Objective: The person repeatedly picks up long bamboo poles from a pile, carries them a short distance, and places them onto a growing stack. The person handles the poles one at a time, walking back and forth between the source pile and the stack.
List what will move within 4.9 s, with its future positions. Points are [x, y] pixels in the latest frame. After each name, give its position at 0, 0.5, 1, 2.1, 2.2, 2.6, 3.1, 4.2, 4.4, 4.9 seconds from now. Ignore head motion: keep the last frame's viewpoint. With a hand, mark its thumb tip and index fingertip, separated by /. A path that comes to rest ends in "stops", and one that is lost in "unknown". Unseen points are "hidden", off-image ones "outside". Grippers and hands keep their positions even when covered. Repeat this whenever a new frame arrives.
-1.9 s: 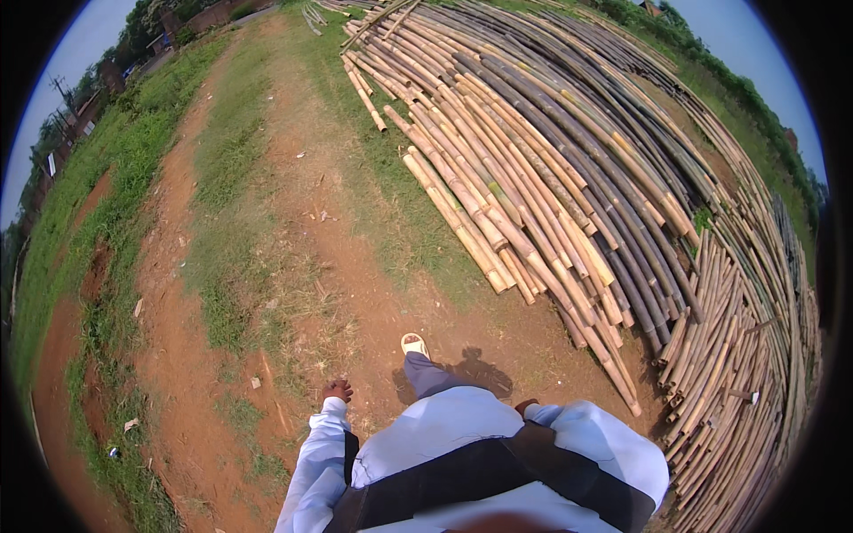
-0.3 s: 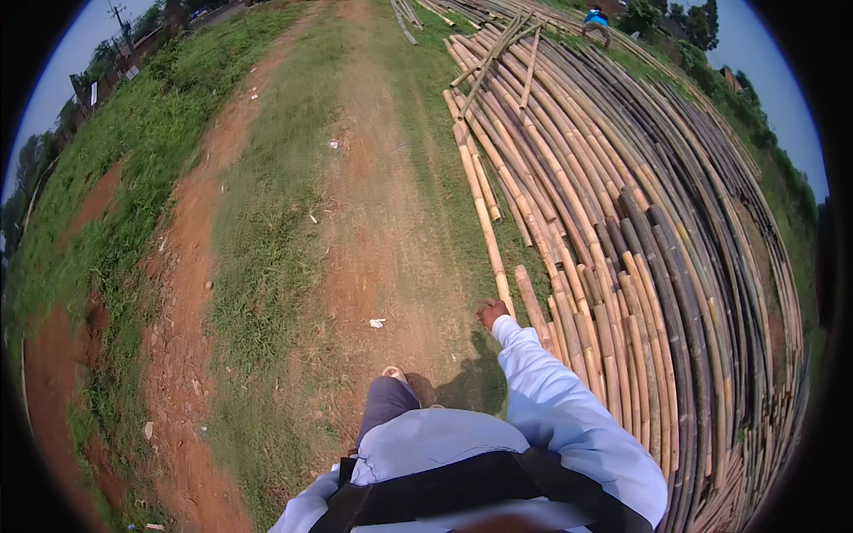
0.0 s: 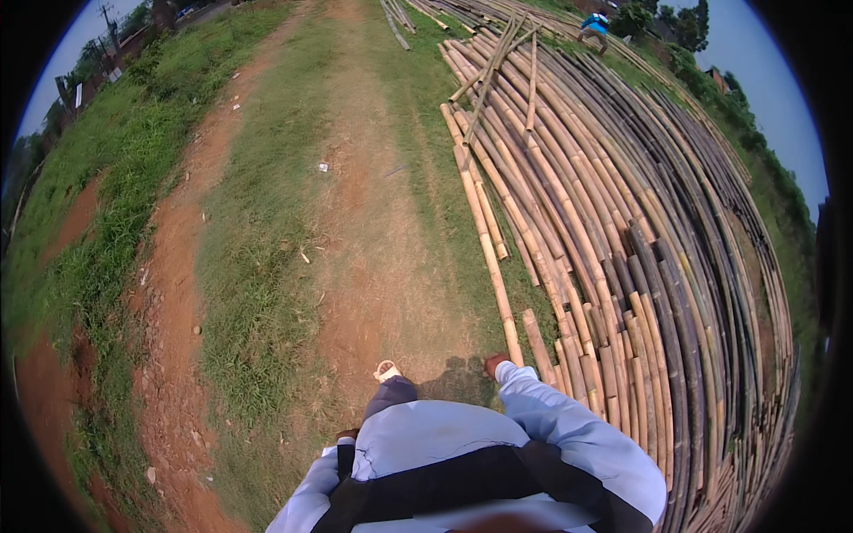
pair of yellow-green bamboo poles: [496, 56] [496, 56] [496, 56] [496, 56] [496, 56] [496, 56] [496, 56] [512, 88] [502, 83] [490, 81]
left hand: [352, 433]/[355, 434] [335, 284]/[338, 284] [354, 234]/[354, 239] [381, 116]/[383, 120] [386, 109]/[388, 114] [403, 101]/[402, 104] [397, 97]/[396, 100] [365, 101]/[364, 104] [365, 96]/[363, 99] [427, 95]/[427, 98]
right hand: [486, 376]/[487, 372] [476, 359]/[481, 360] [469, 160]/[469, 158] [475, 136]/[475, 140] [484, 116]/[483, 117] [482, 91]/[483, 93] [495, 88]/[499, 94] [500, 83]/[508, 88] [497, 93]/[505, 98] [479, 124]/[487, 126]

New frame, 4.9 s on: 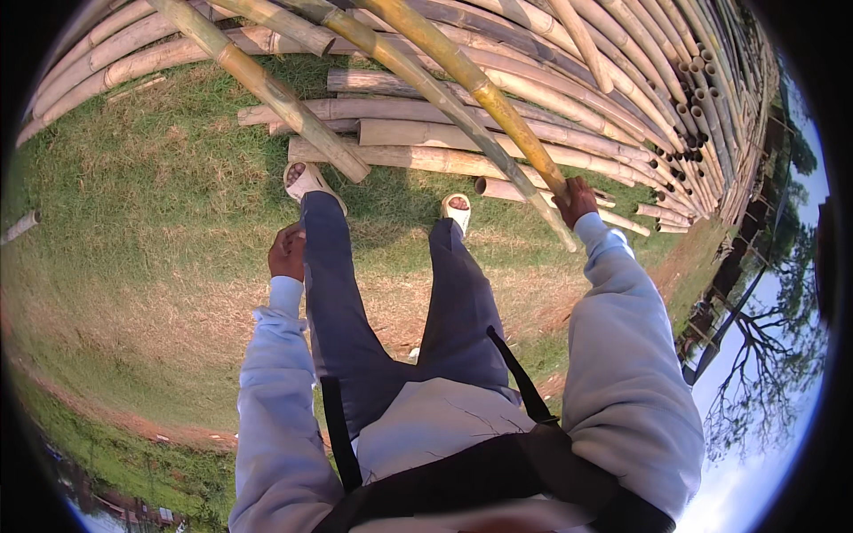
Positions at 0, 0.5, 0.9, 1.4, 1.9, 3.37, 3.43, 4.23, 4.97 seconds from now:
pair of yellow-green bamboo poles: [413, 29] [477, 83] [416, 69] [355, 20] outside [597, 252] [603, 259] [634, 334] [657, 330]
left hand: [303, 236]/[300, 228] [423, 131]/[413, 135] [433, 127]/[426, 127] [468, 124]/[465, 128] [519, 121]/[479, 127] [604, 297]/[598, 288] [606, 296]/[601, 288] [624, 333]/[617, 328] [651, 335]/[649, 332]
right hand: [556, 198]/[566, 181] [572, 242]/[580, 226] [579, 269]/[585, 257] [556, 246]/[556, 209] [585, 281]/[575, 267] [596, 314]/[589, 305] [598, 312]/[591, 304] [615, 344]/[612, 339] [637, 334]/[633, 326]

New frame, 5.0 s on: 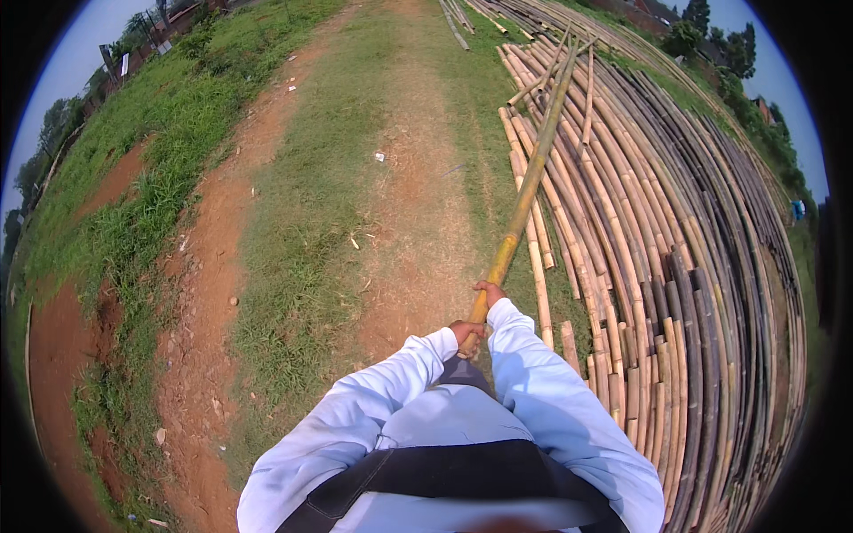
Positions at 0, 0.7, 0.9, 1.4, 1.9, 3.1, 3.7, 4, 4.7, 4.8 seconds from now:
pair of yellow-green bamboo poles: [536, 171] [584, 303] [609, 344] [584, 451] outside outside hidden hidden hidden hidden
left hand: [483, 332]/[482, 337] [507, 459]/[509, 457] [530, 488]/[530, 486] outside outside outside unknown
right hand: [476, 284]/[476, 291] [503, 406]/[504, 402] [529, 437]/[526, 430] [497, 510]/[497, 503] outside outside unknown

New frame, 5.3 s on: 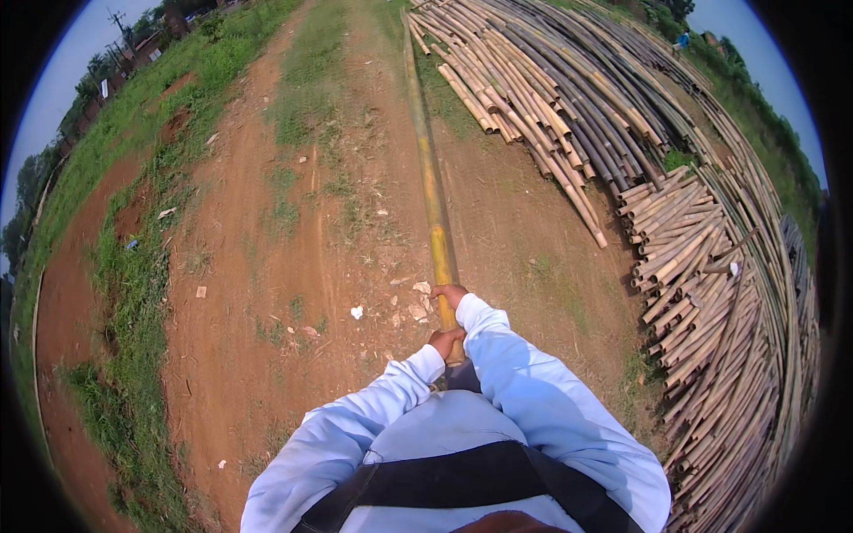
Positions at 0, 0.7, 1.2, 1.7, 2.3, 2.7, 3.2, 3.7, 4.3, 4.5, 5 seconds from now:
pair of yellow-green bamboo poles: [426, 153] [510, 270] [489, 374] [486, 489] outside outside outside outside hidden hidden hidden
left hand: [460, 337]/[464, 341] [534, 444]/[527, 442] [505, 506]/[501, 504] outside outside outside outside outside unknown
right hand: [431, 293]/[434, 301] [508, 421]/[507, 417] [479, 479]/[479, 472] outside outside outside outside outside unknown

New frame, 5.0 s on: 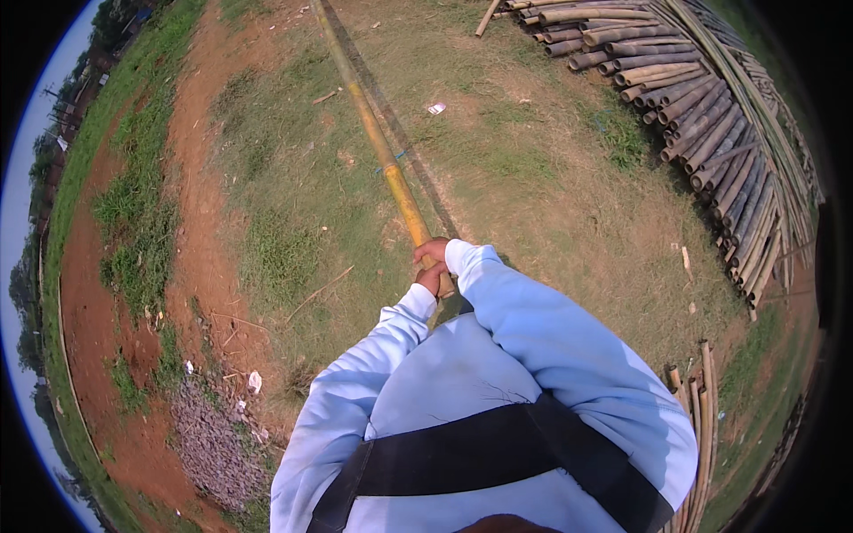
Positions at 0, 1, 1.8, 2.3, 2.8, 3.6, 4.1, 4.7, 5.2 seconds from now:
pair of yellow-green bamboo poles: [365, 113] [407, 357] [405, 498] outside outside outside outside outside outside
left hand: [442, 267]/[447, 267] [504, 454]/[495, 445] outside/[476, 530] outside outside outside outside outside outside
right hand: [415, 258]/[421, 256] [480, 428]/[478, 427] [458, 526]/[457, 522] outside outside outside outside outside outside

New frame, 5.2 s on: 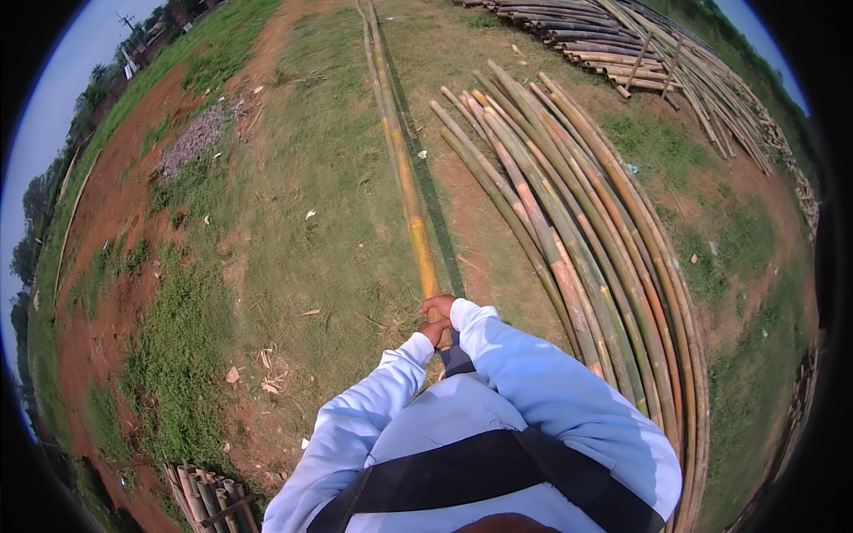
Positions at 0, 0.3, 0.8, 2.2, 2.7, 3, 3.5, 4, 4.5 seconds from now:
pair of yellow-green bamboo poles: [400, 153] [427, 189] [534, 252] [614, 483] outside outside outside outside outside
left hand: [450, 323]/[449, 327] [480, 371]/[474, 372] [572, 420]/[559, 418] outside outside outside outside outside outside
right hand: [423, 309]/[427, 312] [454, 360]/[458, 361] [547, 411]/[546, 410] outside outside outside outside outside outside

